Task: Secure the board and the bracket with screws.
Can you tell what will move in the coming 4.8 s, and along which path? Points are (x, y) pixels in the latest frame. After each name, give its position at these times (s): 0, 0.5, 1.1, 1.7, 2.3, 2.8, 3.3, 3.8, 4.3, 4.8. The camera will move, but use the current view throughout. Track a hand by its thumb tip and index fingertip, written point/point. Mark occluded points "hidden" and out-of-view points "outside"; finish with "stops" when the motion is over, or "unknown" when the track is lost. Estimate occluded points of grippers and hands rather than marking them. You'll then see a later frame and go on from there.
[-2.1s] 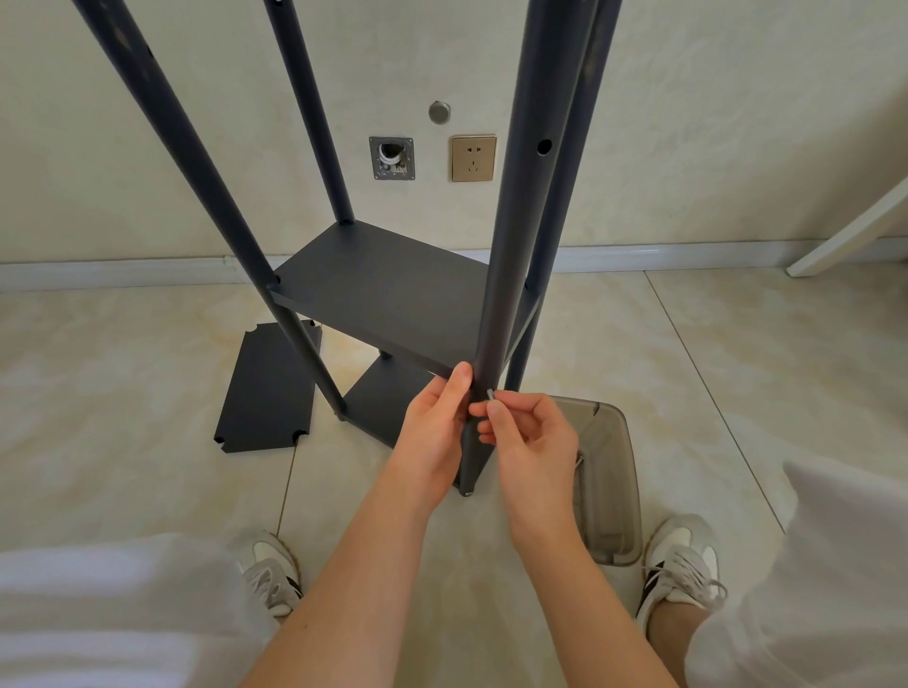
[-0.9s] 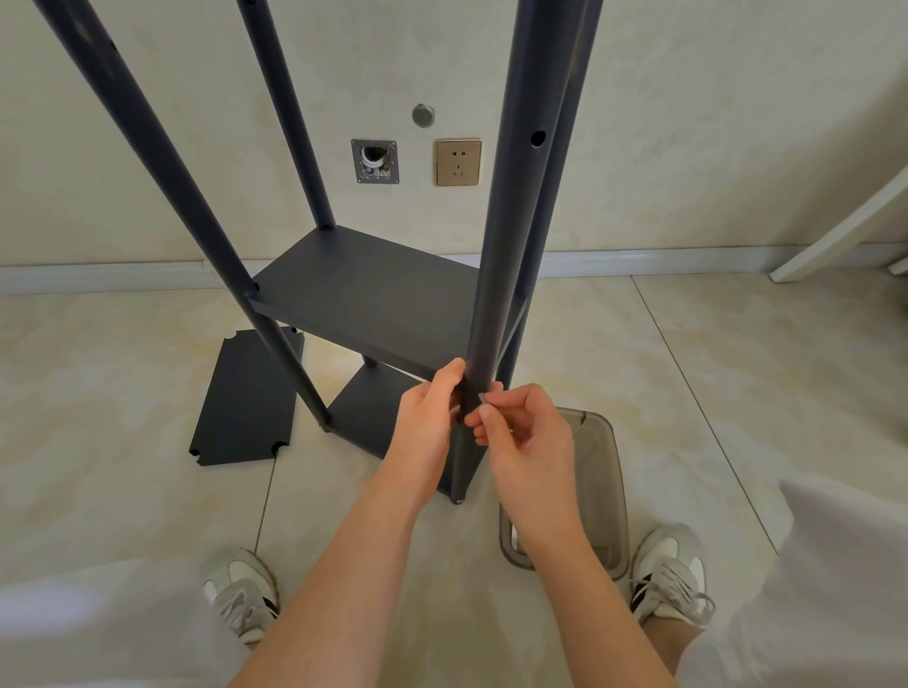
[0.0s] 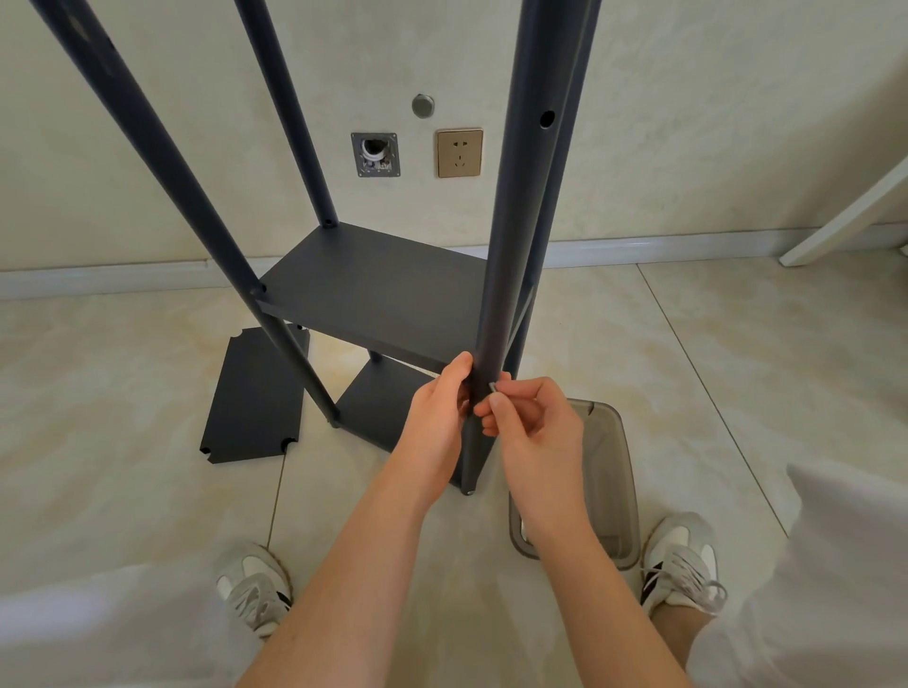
silver screw: (494, 386) (493, 388) (487, 392) (484, 396) (486, 392) (482, 395) stops
left hand: (468, 356)/(507, 371) (467, 361)/(474, 359) (460, 361)/(470, 355) (486, 402)/(471, 371) (493, 394)/(483, 346) (490, 392)/(480, 346) (485, 392)/(481, 350) (486, 397)/(480, 353) (483, 401)/(403, 359) (464, 398)/(449, 376)
right hand: (496, 398)/(494, 391) (485, 388)/(506, 352) (474, 394)/(487, 338) (497, 356)/(499, 338) (472, 328)/(485, 326) (474, 334)/(481, 319) (473, 335)/(479, 318) (476, 343)/(477, 329) (478, 380)/(506, 314) (472, 404)/(467, 356)

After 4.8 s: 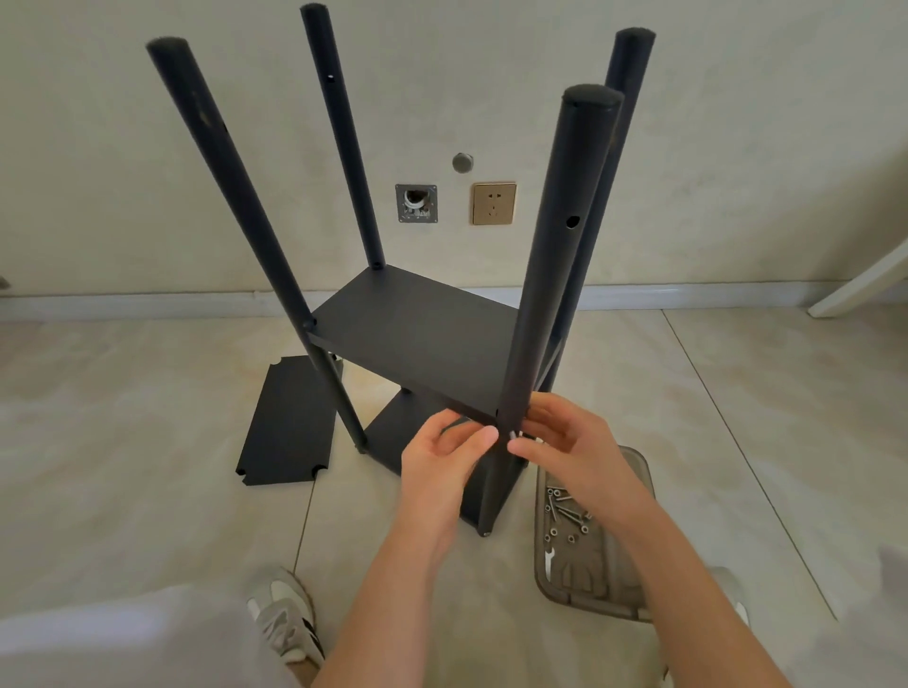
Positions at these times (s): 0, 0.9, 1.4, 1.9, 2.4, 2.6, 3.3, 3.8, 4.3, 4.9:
silver screw: (512, 436) (550, 437) (552, 435) (553, 435) (551, 434) stops
left hand: (500, 437)/(484, 414) (291, 339)/(324, 352) (309, 347)/(328, 336) (438, 366)/(446, 359) (478, 381)/(478, 372) (474, 378)/(477, 368) (466, 367)/(472, 363) (516, 402)/(511, 393) (516, 401)/(543, 413) (518, 401)/(542, 416)
right hand: (508, 443)/(504, 397) (552, 443)/(537, 404) (554, 439)/(538, 401) (553, 439)/(539, 398) (550, 436)/(541, 393) (548, 437)/(538, 392) (542, 436)/(559, 364) (541, 435)/(549, 437) (540, 432)/(538, 443) (538, 431)/(540, 449)

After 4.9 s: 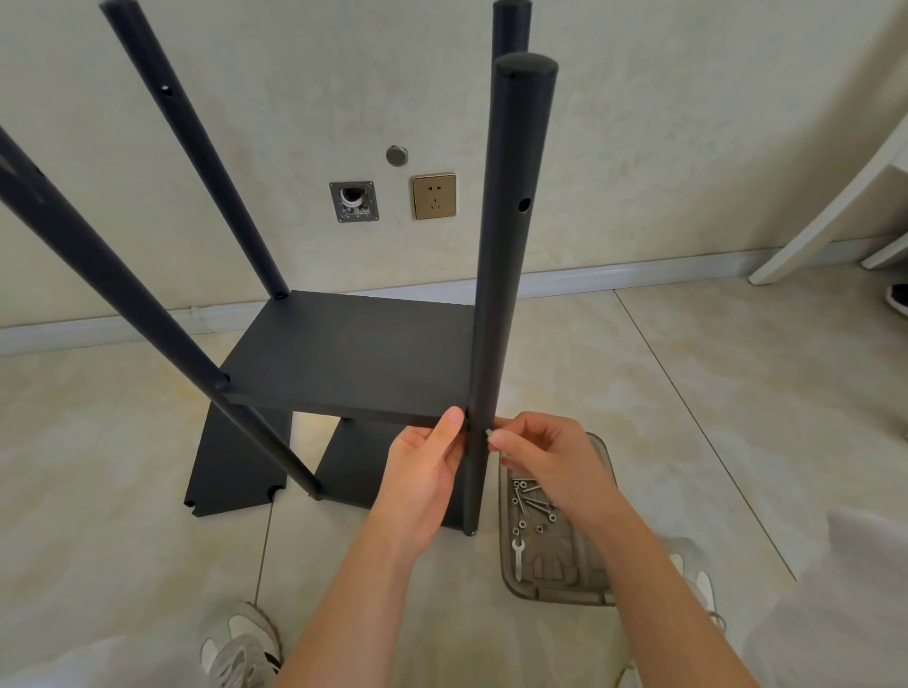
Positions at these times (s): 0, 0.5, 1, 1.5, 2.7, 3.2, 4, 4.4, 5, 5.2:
black metal shelf rack: (359, 355) (363, 355) (363, 355) (361, 354) (368, 351) (366, 350) (378, 360) (382, 357) stops
left hand: (457, 404)/(483, 417) (455, 403)/(473, 414) (453, 407)/(461, 419) (444, 404)/(450, 408) (495, 430)/(479, 378) (492, 427)/(485, 371) (492, 423)/(468, 367) stops
right hand: (483, 432)/(484, 452) (482, 430)/(495, 441) (498, 427)/(493, 426) (490, 430)/(498, 427) (480, 418)/(478, 395) (476, 378)/(475, 371) (539, 519)/(529, 523) (549, 529)/(542, 528) (544, 511)/(544, 512) (550, 481)/(547, 474)

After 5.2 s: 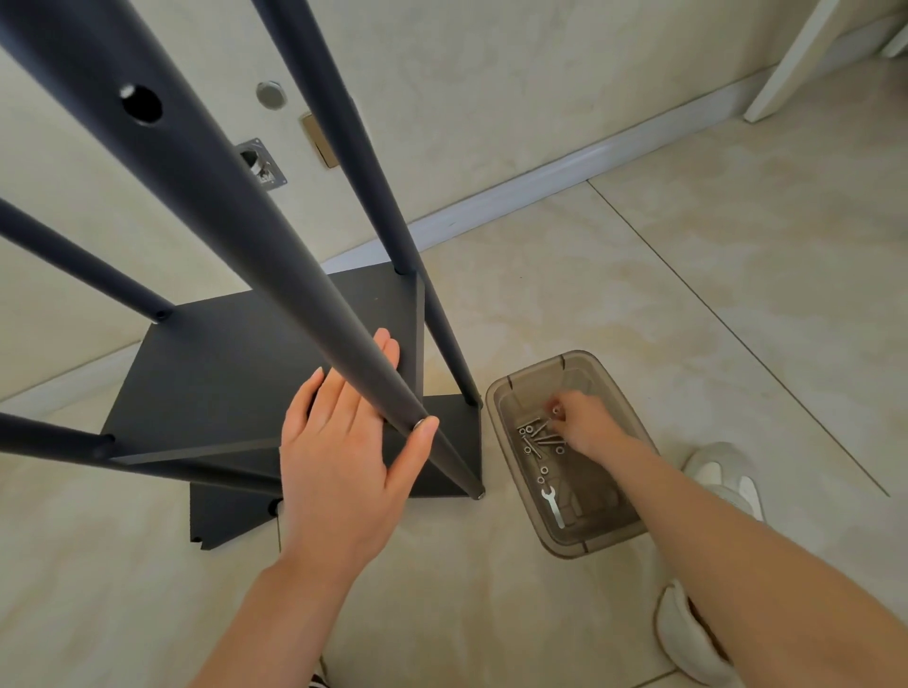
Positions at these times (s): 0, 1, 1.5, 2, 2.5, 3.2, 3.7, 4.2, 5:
black metal shelf rack: (267, 369) (265, 362) (214, 354) (70, 462) (28, 610) (198, 584) (221, 577) (215, 573) (225, 541)
small silver nut: (558, 411) (448, 402) hidden hidden hidden hidden hidden hidden hidden
translucent plastic hardware box: (575, 454) (586, 394) stops
left hand: (424, 404)/(387, 338) (429, 407)/(396, 325) (367, 347)/(332, 284) (125, 409)/(83, 338) outside (198, 613)/(217, 594) (212, 610)/(236, 589) (225, 598)/(127, 633) (181, 457)/(154, 424)
right hand: (553, 422)/(548, 414) (466, 378)/(446, 396) (410, 351)/(400, 362) (261, 393)/(259, 368) (231, 442)/(226, 460) (299, 458)/(304, 474) (317, 459)/(326, 468) (314, 489)/(332, 485) (229, 435)/(249, 423)

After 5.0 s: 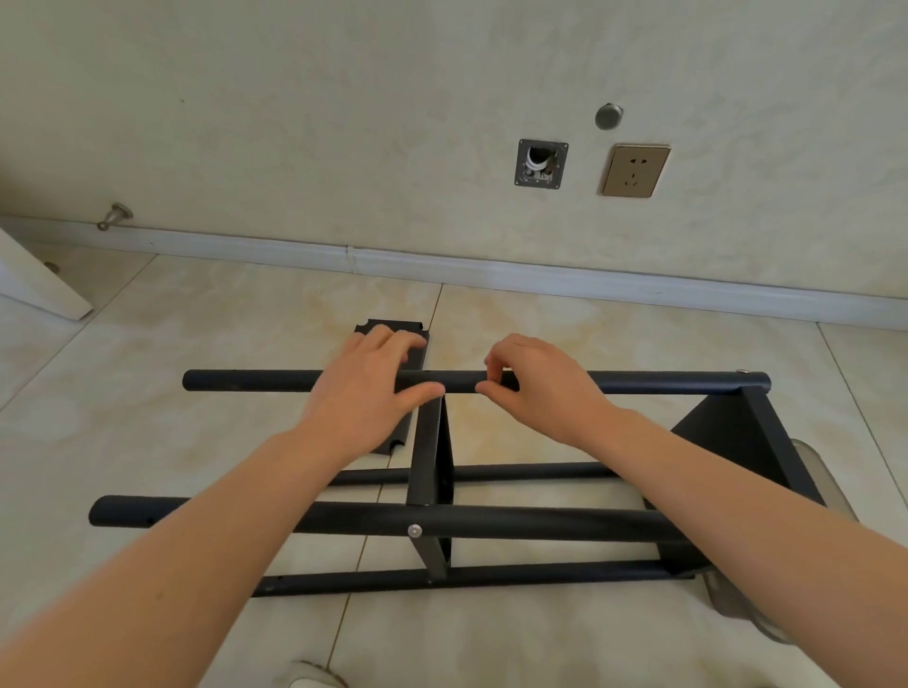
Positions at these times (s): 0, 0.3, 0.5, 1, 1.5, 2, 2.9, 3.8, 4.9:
black metal shelf rack: (433, 468) (432, 471) (430, 473) (428, 478) (426, 475) (431, 480) (425, 473) (416, 477) (413, 490)
silver screw: (414, 531) (414, 531) (414, 531) (414, 531) (414, 531) (414, 531) (414, 531) (410, 543) (405, 567)
left hand: (444, 380)/(424, 339) (453, 394)/(432, 371) (444, 390)/(425, 378) (432, 398)/(423, 374) (435, 425)/(366, 383) (426, 457)/(419, 443) (452, 511)/(425, 437) (417, 542)/(440, 435) (413, 562)/(431, 459)
right hand: (475, 382)/(493, 382) (463, 387)/(483, 388) (460, 383)/(477, 388) (464, 387)/(480, 392) (463, 383)/(476, 386) (462, 387)/(479, 389) (467, 403)/(483, 402) (472, 404)/(488, 403) (444, 529)/(447, 522)

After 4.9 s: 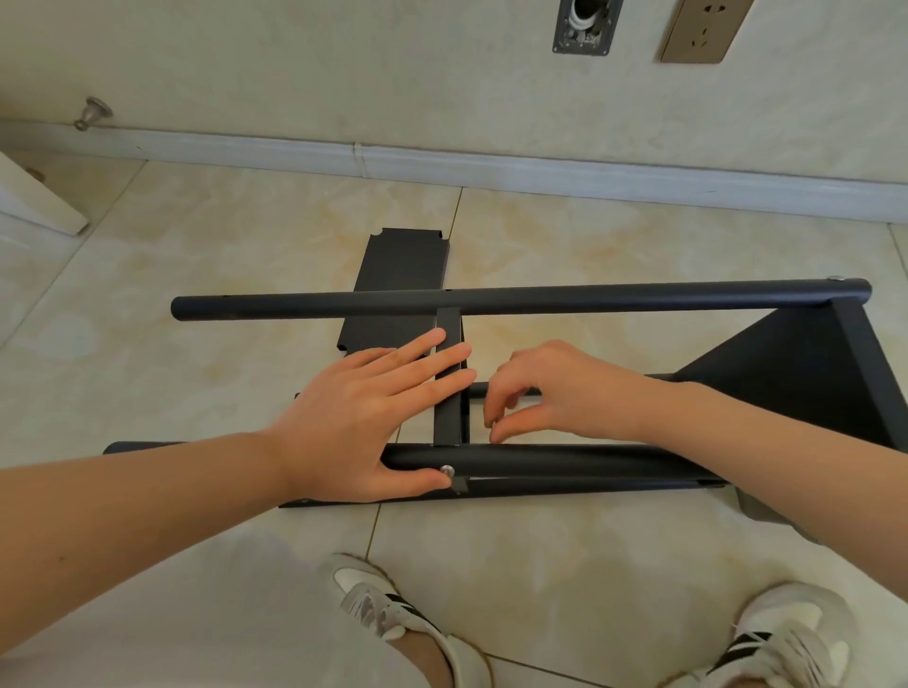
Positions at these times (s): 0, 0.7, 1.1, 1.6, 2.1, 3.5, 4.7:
right hand: (485, 436)/(487, 429) (456, 427)/(447, 428) (457, 428)/(449, 434) (453, 434)/(444, 441) (452, 434)/(443, 444) (452, 437)/(442, 450) (444, 440)/(438, 452)

